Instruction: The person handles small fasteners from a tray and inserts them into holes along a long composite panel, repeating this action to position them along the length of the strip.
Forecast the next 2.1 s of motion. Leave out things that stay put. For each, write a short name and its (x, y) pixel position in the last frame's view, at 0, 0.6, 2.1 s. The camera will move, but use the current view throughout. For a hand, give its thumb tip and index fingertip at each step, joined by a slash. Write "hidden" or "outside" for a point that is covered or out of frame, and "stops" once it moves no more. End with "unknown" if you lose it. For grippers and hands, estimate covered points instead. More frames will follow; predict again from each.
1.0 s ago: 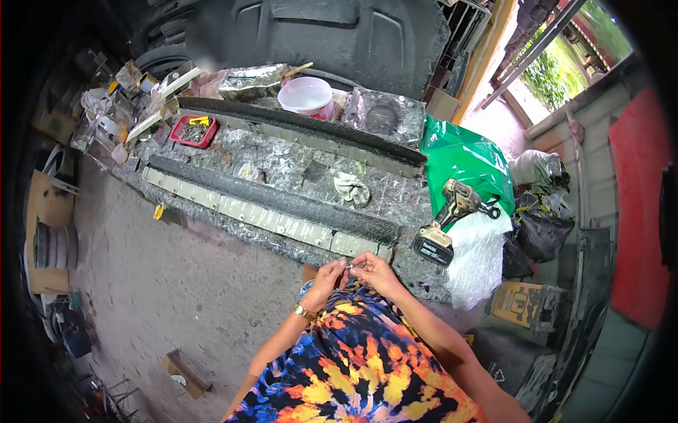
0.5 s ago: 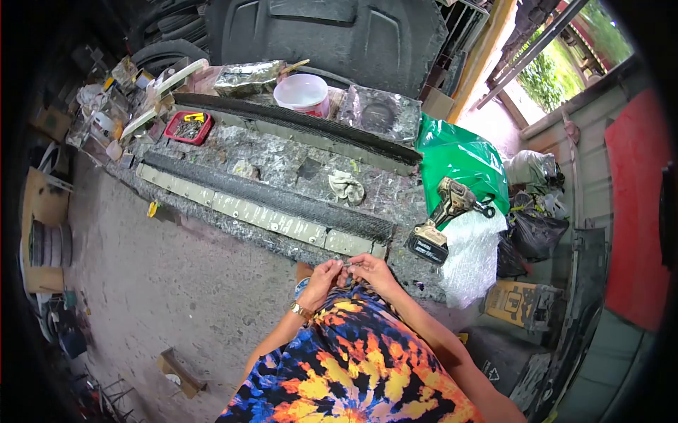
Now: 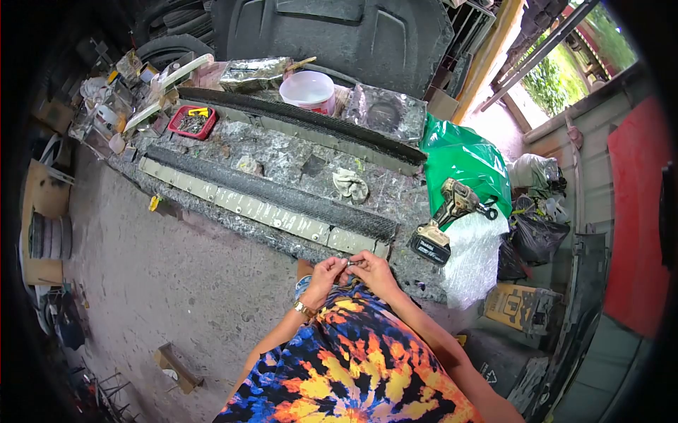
left hand: (344, 259)/(346, 266) (339, 260)/(343, 263) (334, 237)/(346, 247)
right hand: (352, 265)/(353, 259) (355, 267)/(357, 260) (349, 248)/(352, 246)

